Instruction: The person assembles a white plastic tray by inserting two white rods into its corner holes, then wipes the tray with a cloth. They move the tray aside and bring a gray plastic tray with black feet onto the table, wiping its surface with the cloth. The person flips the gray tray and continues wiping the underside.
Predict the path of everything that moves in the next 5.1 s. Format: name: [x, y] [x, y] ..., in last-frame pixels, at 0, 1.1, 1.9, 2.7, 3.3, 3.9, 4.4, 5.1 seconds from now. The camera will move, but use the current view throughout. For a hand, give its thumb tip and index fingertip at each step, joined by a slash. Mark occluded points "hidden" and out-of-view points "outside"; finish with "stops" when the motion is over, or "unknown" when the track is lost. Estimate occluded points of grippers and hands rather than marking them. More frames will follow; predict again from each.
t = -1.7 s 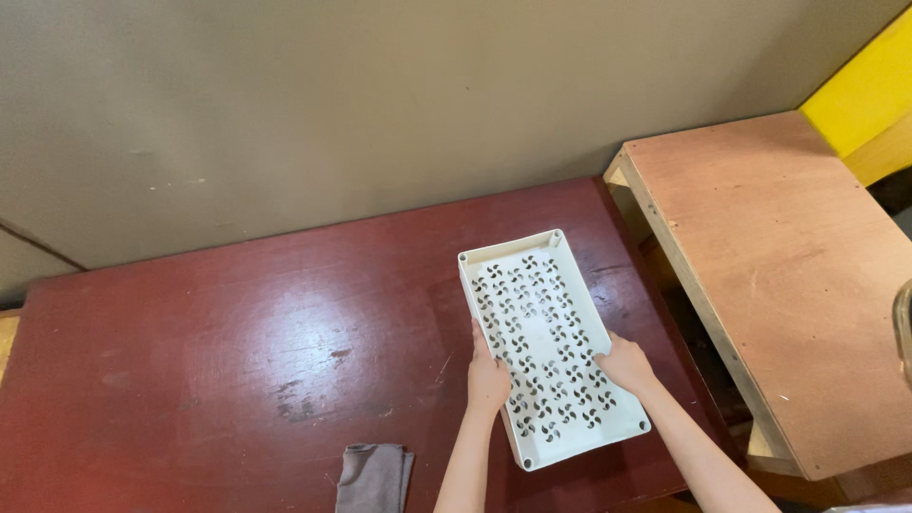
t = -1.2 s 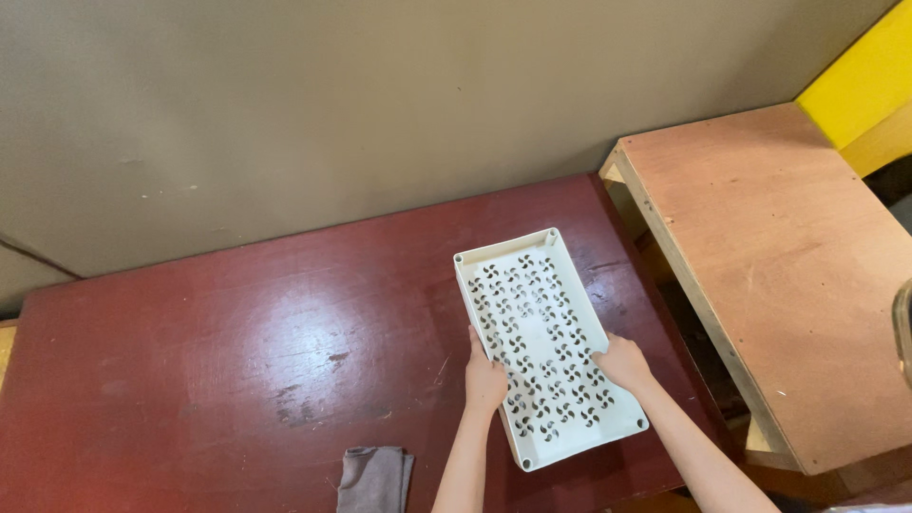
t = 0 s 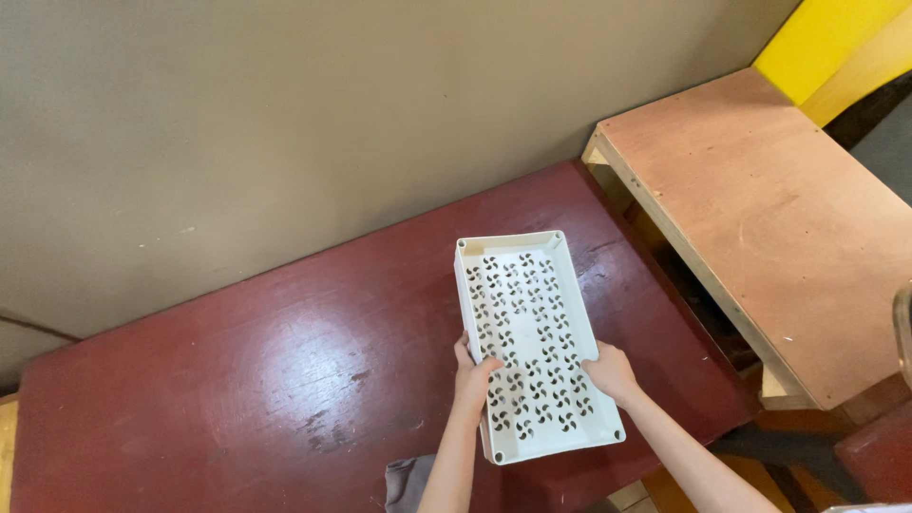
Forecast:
stack of white perforated plastic trays: [532, 346] [630, 338] outside outside outside outside outside outside
left hand: [496, 363]/[470, 334] [577, 327]/[556, 290] outside/[873, 377] outside outside outside outside outside
right hand: [586, 363]/[582, 347] [695, 387]/[691, 363] outside outside outside outside outside outside

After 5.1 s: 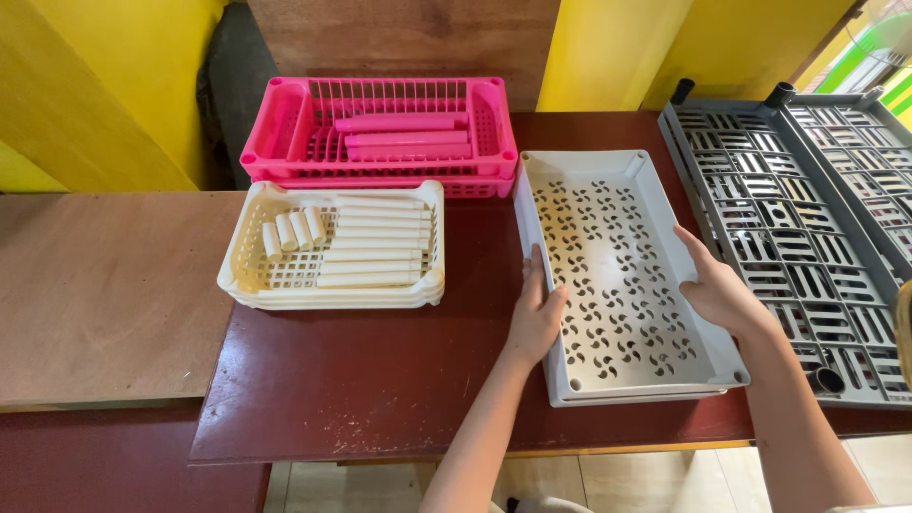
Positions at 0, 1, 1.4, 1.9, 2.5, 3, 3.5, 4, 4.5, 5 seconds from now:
stack of white perforated plastic trays: [621, 275] [614, 229] [611, 227] [606, 214] [585, 199] [587, 197] [590, 200] [556, 212] stops
gray slotted tray with black feet: [791, 249] [791, 249] [791, 249] [791, 249] [791, 249] [791, 249] [791, 249] [791, 249] [742, 230] [725, 228]
left hand: [562, 285]/[535, 247] [587, 253]/[559, 211] [598, 270]/[571, 212] [607, 263]/[583, 218] [578, 236]/[567, 204] [600, 249]/[583, 237] [621, 288]/[588, 275] [735, 346]/[739, 313] [745, 358]/[728, 321] [700, 335]/[674, 286]
right hand: [686, 290]/[677, 228] [669, 235]/[686, 189] [679, 245]/[683, 185] [662, 248]/[670, 183] [655, 224]/[632, 185] [653, 206]/[663, 176] [659, 227]/[672, 199] [749, 254]/[748, 229] [827, 289]/[842, 258] [817, 299]/[806, 277]

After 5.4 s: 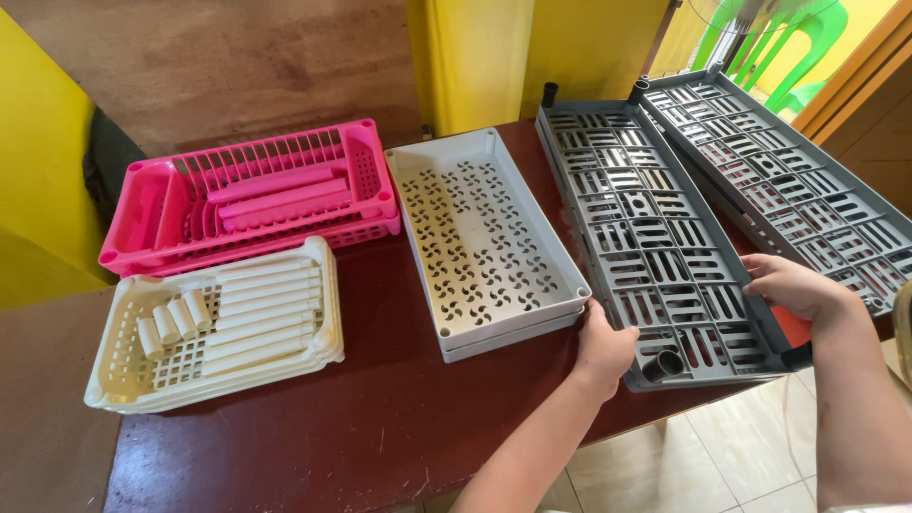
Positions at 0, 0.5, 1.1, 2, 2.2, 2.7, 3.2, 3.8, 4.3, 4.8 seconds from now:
gray slotted tray with black feet: [644, 235] [659, 232] [597, 218] [251, 336] [123, 408] outside outside outside outside outside
left hand: [636, 329]/[600, 294] [650, 336]/[641, 309] [574, 338]/[565, 288] [223, 504]/[232, 423] outside/[111, 497] outside outside outside outside outside
right hand: [746, 293]/[728, 269] [762, 299]/[742, 274] [717, 273]/[699, 243] [409, 263]/[394, 235] [324, 308]/[307, 273] [150, 425]/[135, 364] [62, 424]/[63, 360] outside outside outside

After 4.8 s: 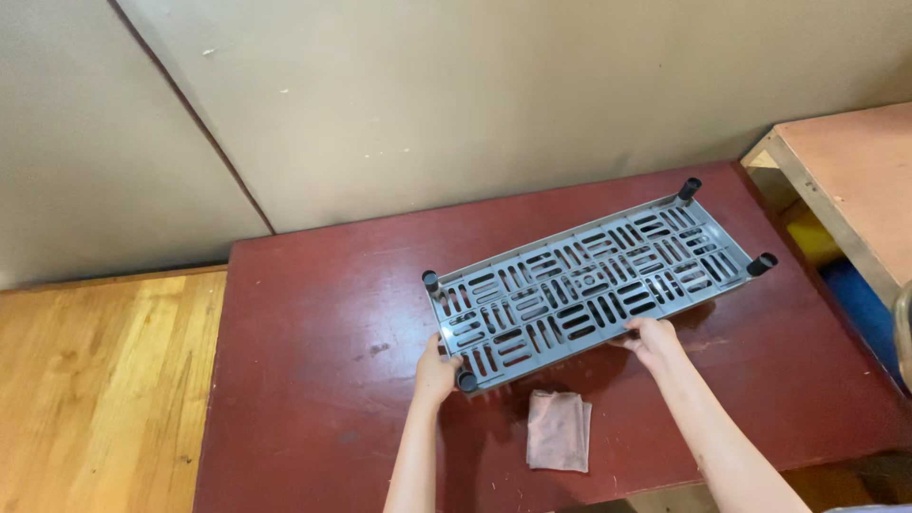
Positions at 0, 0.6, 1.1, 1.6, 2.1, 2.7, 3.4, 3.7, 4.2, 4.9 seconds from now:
gray slotted tray with black feet: [587, 289] [568, 294] [564, 299] [564, 310] [567, 310] [569, 308] [569, 308] [571, 309] [571, 311] [562, 316]
left hand: [458, 357]/[444, 330] [440, 351]/[428, 323] [432, 359]/[426, 333] [453, 358]/[422, 335] [503, 364]/[479, 338] [504, 364]/[481, 337] [474, 369]/[449, 357] [444, 373]/[424, 379] [442, 375]/[427, 379] [433, 385]/[423, 380]
right hand: [626, 322]/[623, 311] [615, 326]/[614, 321] [666, 323]/[698, 292] [692, 340]/[682, 335] [704, 332]/[702, 325] [705, 332]/[699, 322] [704, 327]/[701, 321] [703, 326]/[705, 320] [705, 326]/[709, 321] [706, 315]/[705, 304]

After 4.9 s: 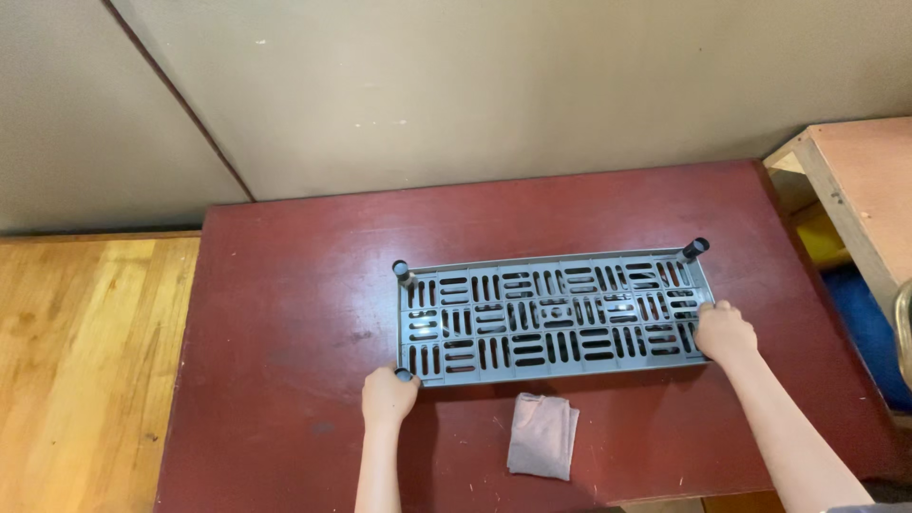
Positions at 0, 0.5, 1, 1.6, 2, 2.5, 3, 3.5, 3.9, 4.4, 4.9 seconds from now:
gray slotted tray with black feet: [556, 316] [549, 317] [549, 318] [548, 320] [547, 321] [542, 315] [546, 336] stops
left hand: [415, 378]/[405, 371] [410, 372]/[399, 367] [400, 365]/[394, 373] [402, 327]/[385, 342] [382, 331]/[385, 335] [380, 318]/[381, 307] [387, 313]/[383, 322] [377, 327]/[377, 312] [382, 325]/[378, 309] [384, 355]/[381, 335] [389, 351]/[383, 334]
right hand: [708, 325]/[708, 313] [703, 337]/[721, 312] [712, 342]/[714, 324] [695, 312]/[702, 303] [703, 311]/[701, 304] [702, 316]/[701, 307] [691, 300]/[708, 295] [695, 304]/[696, 297] [697, 306]/[696, 293] [685, 325]/[703, 297] [696, 328]/[694, 307]

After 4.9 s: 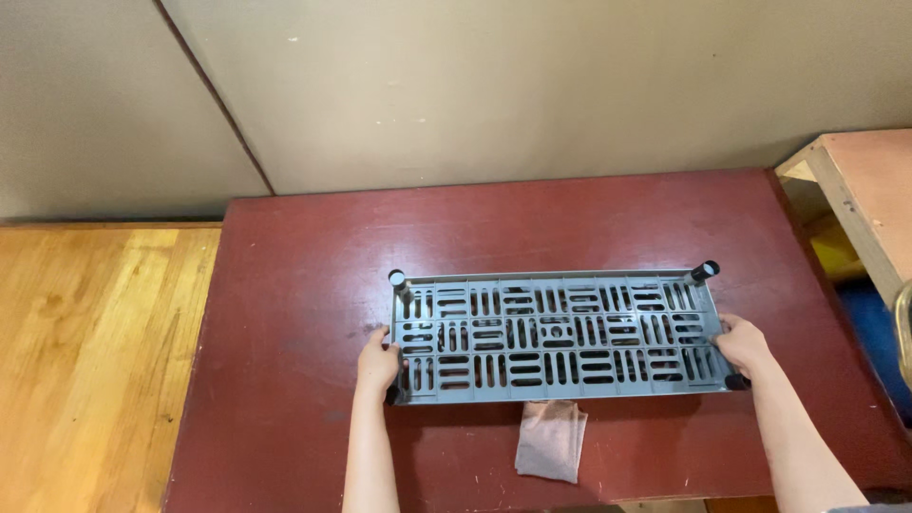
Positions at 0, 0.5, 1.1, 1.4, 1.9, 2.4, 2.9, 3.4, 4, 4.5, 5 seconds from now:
gray slotted tray with black feet: [556, 336] [586, 339] [618, 330] [598, 305] [627, 295] [649, 274] [635, 277] [614, 285] [619, 285] [622, 286] [628, 287]
gray slotted tray holding black rods and handles: hidden [549, 346] [549, 346] [549, 346] [549, 346] [551, 343] [489, 342] [426, 325] [405, 320] [394, 340] [395, 340]
left hand: [398, 346]/[393, 329] [418, 338]/[420, 334] [451, 346]/[451, 334] [443, 338]/[441, 326] [453, 325]/[469, 315] [516, 414]/[493, 356] [468, 410]/[440, 363] [440, 396]/[398, 363] [432, 382]/[383, 363] [441, 393]/[385, 388] [459, 390]/[407, 384]
right hand: [704, 335]/[703, 314] [743, 340]/[736, 325] [707, 331]/[716, 314] [712, 332]/[738, 331] [706, 326]/[703, 305] [722, 319]/[720, 299] [708, 320]/[707, 300] [684, 322]/[684, 301] [690, 326]/[687, 310] [693, 327]/[688, 311] [702, 328]/[696, 313]

